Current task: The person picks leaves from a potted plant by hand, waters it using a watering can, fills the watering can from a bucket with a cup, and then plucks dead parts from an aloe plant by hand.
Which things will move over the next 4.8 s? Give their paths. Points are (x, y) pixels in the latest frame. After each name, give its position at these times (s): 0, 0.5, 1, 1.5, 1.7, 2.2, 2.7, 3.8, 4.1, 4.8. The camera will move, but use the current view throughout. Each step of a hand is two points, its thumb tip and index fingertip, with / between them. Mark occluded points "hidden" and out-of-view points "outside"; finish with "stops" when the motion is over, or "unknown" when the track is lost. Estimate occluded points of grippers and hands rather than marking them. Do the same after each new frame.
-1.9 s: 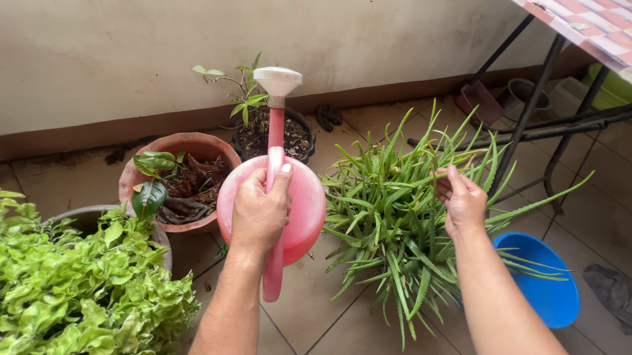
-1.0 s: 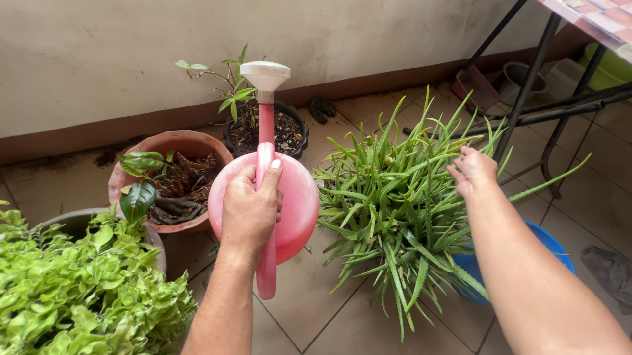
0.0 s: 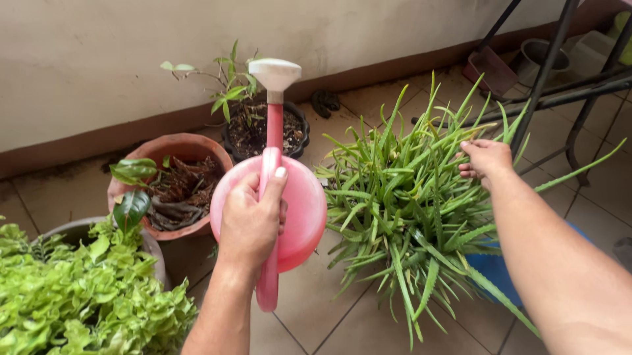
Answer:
pink watering can with white sprinkler head: (270, 209) (275, 209) (278, 213) (275, 217) (275, 219) (275, 220) (282, 229) (287, 269) (289, 279) (297, 288)
small withered aloe leaf tip: hidden (471, 147) (462, 150) (460, 161) (461, 171) (473, 145) (447, 177) (414, 174) (410, 177) (409, 177)
left hand: (282, 171)/(287, 187) (286, 170)/(292, 188) (292, 172)/(295, 189) (294, 173)/(298, 187) (294, 174)/(298, 185) (295, 174)/(299, 187) (291, 178)/(295, 194) (299, 252)/(298, 254) (302, 274)/(296, 274) (309, 259)/(297, 253)
right hand: (463, 145)/(466, 143) (463, 155)/(465, 157) (455, 157)/(454, 161) (457, 167)/(455, 173) (459, 175)/(462, 180) (476, 158)/(473, 157) (459, 193)/(455, 183) (430, 186)/(430, 179) stops

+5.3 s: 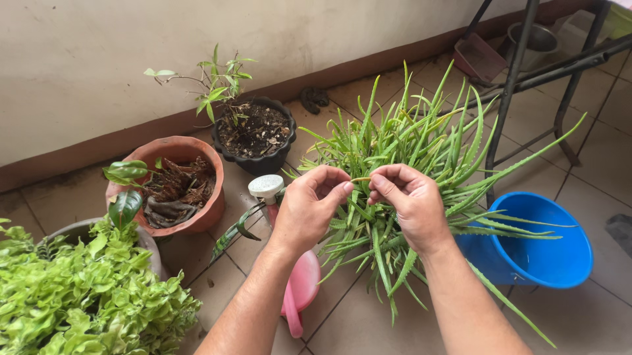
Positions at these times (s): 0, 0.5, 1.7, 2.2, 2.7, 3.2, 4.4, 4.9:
left hand: (352, 187)/(350, 184) (348, 175)/(351, 176) (359, 181)/(356, 181) (369, 187)/(369, 182) (348, 181)/(344, 183) (349, 193)/(347, 189) (349, 192)/(347, 188) (354, 200)/(350, 198)
right hand: (378, 179)/(373, 177) (369, 186)/(366, 183) (379, 184)/(374, 179) (381, 180)/(371, 175) (363, 188)/(357, 184) (370, 183)/(366, 174) (362, 189)/(355, 189) (363, 196)/(360, 194)

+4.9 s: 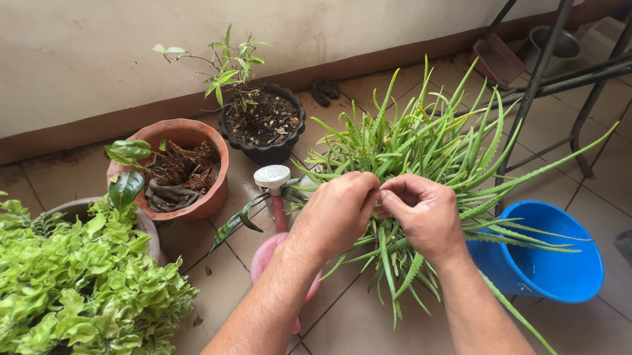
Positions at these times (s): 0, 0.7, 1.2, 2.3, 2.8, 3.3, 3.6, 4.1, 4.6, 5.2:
small withered aloe leaf tip: hidden hidden (378, 178) (375, 186) (370, 179) (363, 186) hidden hidden hidden hidden
left hand: (375, 197)/(371, 194) (389, 194)/(382, 185) (372, 174)/(367, 177) (374, 185)/(374, 192) (364, 170)/(367, 175) (337, 168)/(329, 148) (336, 187)/(333, 184) (270, 194)/(269, 190) (268, 172)/(267, 170) (261, 168)/(259, 165)
right hand: (382, 193)/(379, 191) (394, 184)/(389, 184) (385, 184)/(376, 182) (384, 190)/(376, 192) (379, 188)/(373, 184) (373, 192)/(368, 193) (372, 193)/(366, 191) (368, 204)/(364, 198) (382, 193)/(378, 191) (395, 186)/(390, 183)

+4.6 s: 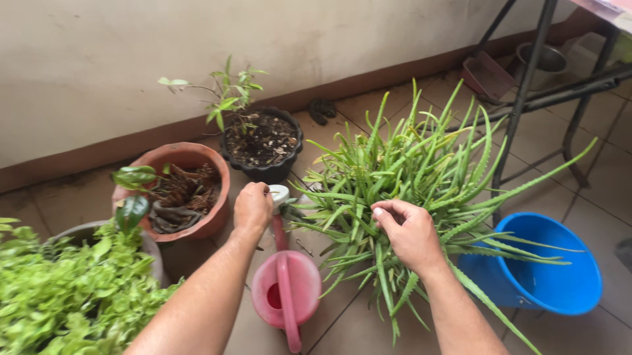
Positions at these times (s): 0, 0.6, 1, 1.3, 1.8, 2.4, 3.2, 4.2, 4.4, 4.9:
left hand: (268, 192)/(267, 190) (261, 188)/(259, 185) (264, 191)/(265, 189) (258, 175)/(258, 175) (260, 189)/(262, 187) (255, 174)/(254, 175) (261, 186)/(262, 185) (259, 211)/(263, 208) (275, 183)/(279, 179) (266, 196)/(275, 190)
right hand: (377, 211)/(373, 209) (389, 204)/(385, 201) (398, 201)/(393, 198) (401, 203)/(396, 200) (406, 205)/(401, 202) (393, 213)/(392, 208) stops

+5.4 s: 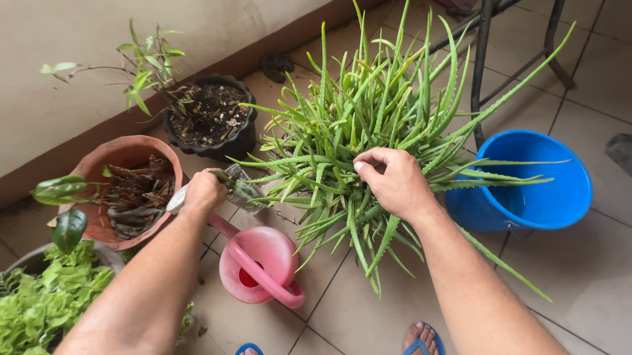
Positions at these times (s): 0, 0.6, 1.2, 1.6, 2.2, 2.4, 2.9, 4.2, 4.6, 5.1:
left hand: (223, 182)/(229, 175) (231, 192)/(229, 187) (242, 190)/(235, 183) (237, 193)/(232, 185) (240, 187)/(228, 165) (259, 191)/(252, 170) (271, 174)/(266, 155) (363, 189)/(358, 171) (336, 201)/(321, 175) (328, 205)/(318, 207)
right hand: (359, 166)/(358, 161) (349, 170)/(347, 166) (349, 172)/(348, 167) (348, 169)/(348, 164) (369, 162)/(372, 144) (393, 149)/(400, 123) (363, 141)/(375, 107) (399, 192)/(392, 181) (403, 164)/(415, 150) (354, 210)/(357, 220)

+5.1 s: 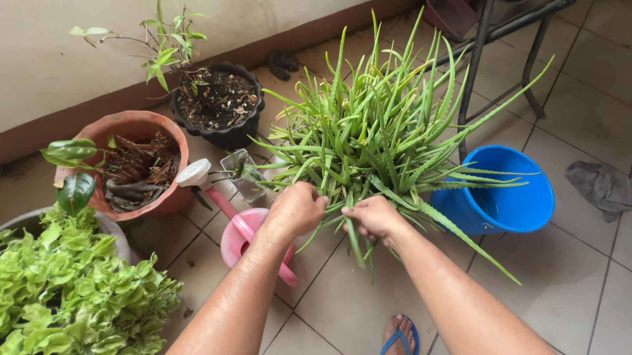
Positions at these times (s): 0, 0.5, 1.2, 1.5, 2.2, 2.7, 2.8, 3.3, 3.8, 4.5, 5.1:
left hand: (326, 200)/(315, 202) (346, 210)/(338, 223) (350, 203)/(343, 213) (347, 210)/(342, 215) (345, 195)/(343, 188) (350, 190)/(356, 174) (359, 191)/(359, 178) (369, 194)/(358, 179) (365, 195)/(358, 193) (355, 190)/(349, 191) (369, 196)/(361, 196)
right hand: (346, 210)/(348, 220) (355, 191)/(350, 203) (377, 197)/(367, 201) (380, 198)/(378, 198) (445, 196)/(432, 195) (440, 175)/(431, 169) (426, 182)/(419, 176) (389, 201)/(385, 192) stops

